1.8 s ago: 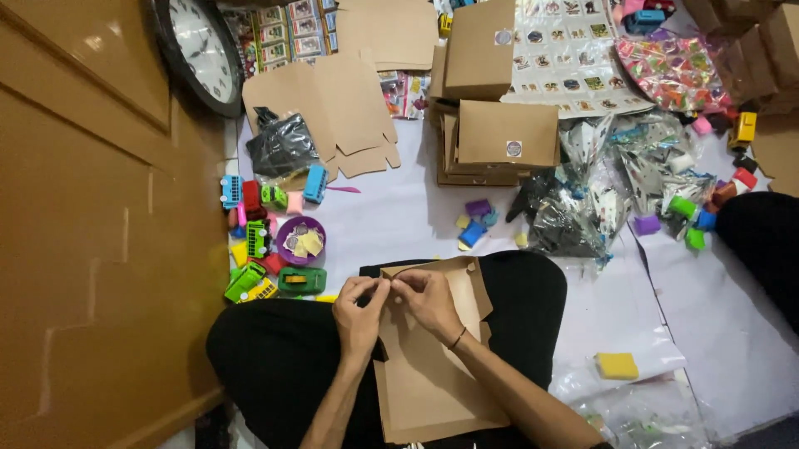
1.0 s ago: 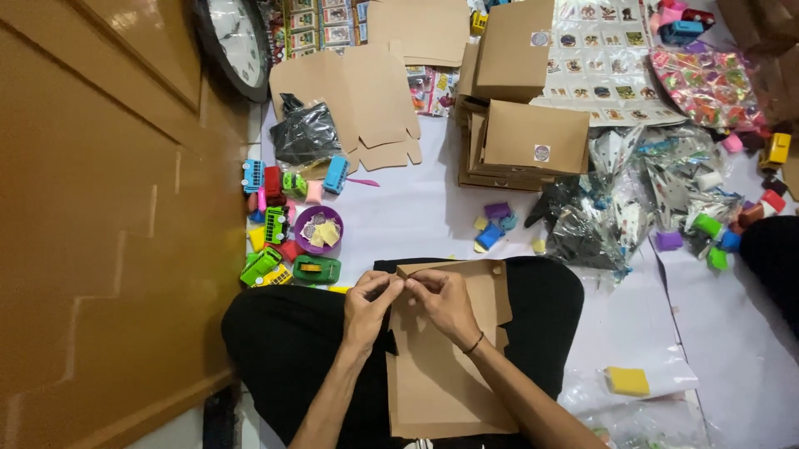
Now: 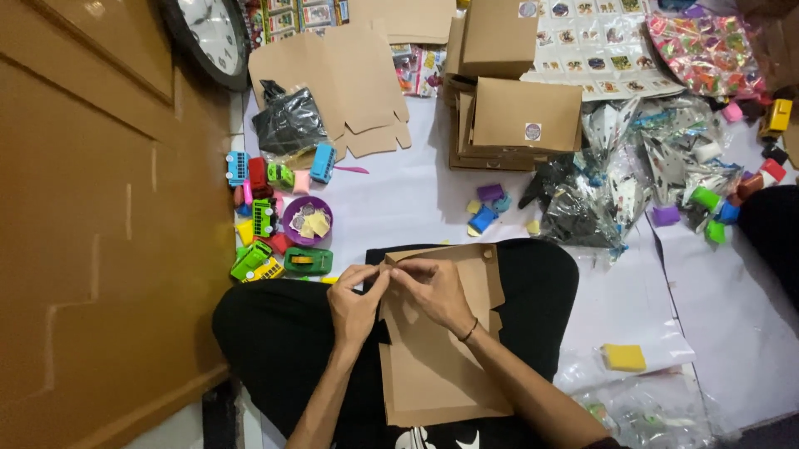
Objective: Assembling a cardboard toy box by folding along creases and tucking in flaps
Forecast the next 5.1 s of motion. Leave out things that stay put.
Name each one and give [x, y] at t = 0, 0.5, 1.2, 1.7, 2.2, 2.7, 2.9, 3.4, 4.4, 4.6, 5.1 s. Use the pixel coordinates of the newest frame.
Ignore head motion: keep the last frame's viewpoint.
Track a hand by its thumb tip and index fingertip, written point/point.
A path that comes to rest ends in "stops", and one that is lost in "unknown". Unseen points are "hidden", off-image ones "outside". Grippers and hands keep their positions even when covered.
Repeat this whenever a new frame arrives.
right hand: [391, 275]/[394, 269] [395, 281]/[394, 283] [391, 282]/[389, 279] [397, 281]/[394, 292] [398, 285]/[395, 292] [397, 285]/[395, 294] [396, 283]/[392, 294] [391, 284]/[393, 283] [396, 278]/[397, 273] stops

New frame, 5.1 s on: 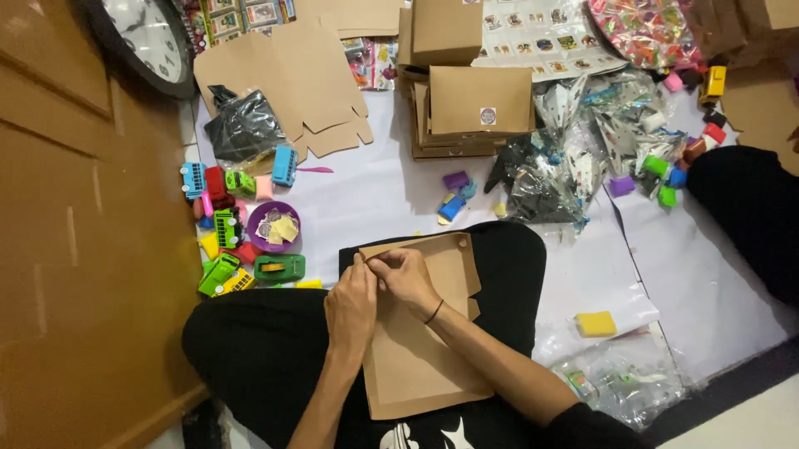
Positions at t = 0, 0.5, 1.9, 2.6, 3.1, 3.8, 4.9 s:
partly folded brown cardboard box: [422, 328] [421, 329] [405, 317] [406, 321] [405, 325] [394, 328] [391, 320]
left hand: [366, 271]/[359, 256] [364, 272]/[356, 259] [320, 258]/[329, 265] [324, 261]/[323, 246] [326, 262]/[329, 246] [310, 269]/[312, 250] [318, 259]/[312, 249]
right hand: [368, 264]/[369, 263] [369, 268]/[368, 268] [446, 229]/[462, 245] [450, 228]/[453, 252] [453, 233]/[461, 257] [413, 236]/[380, 233] [431, 230]/[429, 247]

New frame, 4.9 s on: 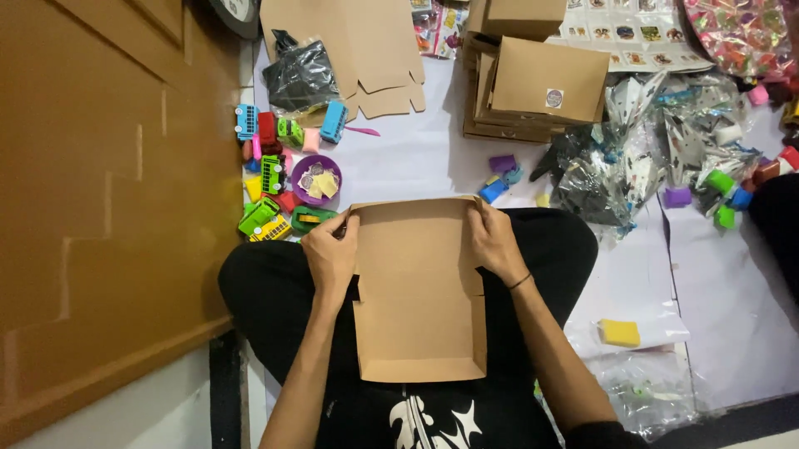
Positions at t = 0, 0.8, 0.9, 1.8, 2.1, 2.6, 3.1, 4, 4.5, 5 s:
left hand: [356, 218]/[351, 208] [351, 227]/[354, 217] [350, 225]/[353, 208] [353, 224]/[361, 209] [357, 222]/[361, 209] [352, 221]/[358, 206] [353, 223]/[359, 203] [364, 241]/[365, 224] [360, 245]/[368, 231] [359, 248]/[364, 227]
right hand: [472, 207]/[467, 225] [476, 209]/[467, 207] [472, 212]/[465, 218] [483, 211]/[472, 215] [477, 209]/[466, 212] [481, 211]/[470, 204] [470, 213]/[465, 220] [490, 206]/[478, 209] [502, 204]/[477, 204] [484, 210]/[465, 197]

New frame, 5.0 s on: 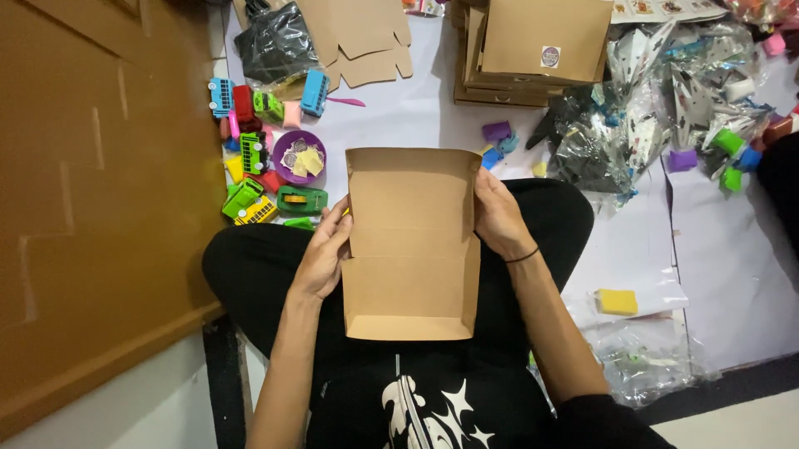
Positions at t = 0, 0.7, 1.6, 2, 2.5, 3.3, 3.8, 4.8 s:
partly folded brown cardboard box: [411, 248] [409, 247] [403, 256] [414, 259] [425, 264] [426, 268] [411, 229] [400, 262]
left hand: [348, 218]/[352, 196] [424, 189]/[422, 144] [437, 150]/[440, 154] [427, 150]/[429, 158] [423, 153]/[432, 158] [422, 159]/[429, 169] [372, 136]/[360, 141] [256, 212]/[320, 200]
right hand: [479, 174]/[459, 160] [464, 177]/[448, 156] [452, 163]/[453, 157] [447, 166]/[456, 149] [447, 170]/[443, 166] [446, 190]/[437, 174] [477, 194]/[472, 164] [462, 187]/[452, 176]

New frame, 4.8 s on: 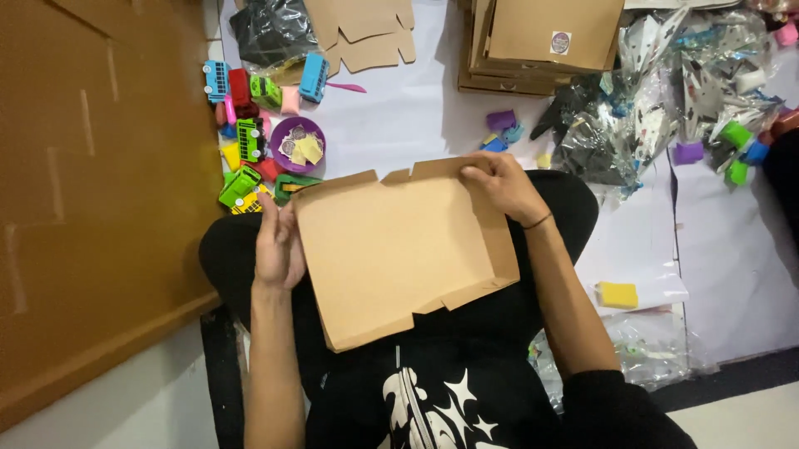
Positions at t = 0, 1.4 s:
partly folded brown cardboard box: [403, 249] [384, 240]
left hand: [257, 195]/[322, 184] [293, 219]/[312, 186]
right hand: [467, 174]/[457, 163] [485, 228]/[466, 224]

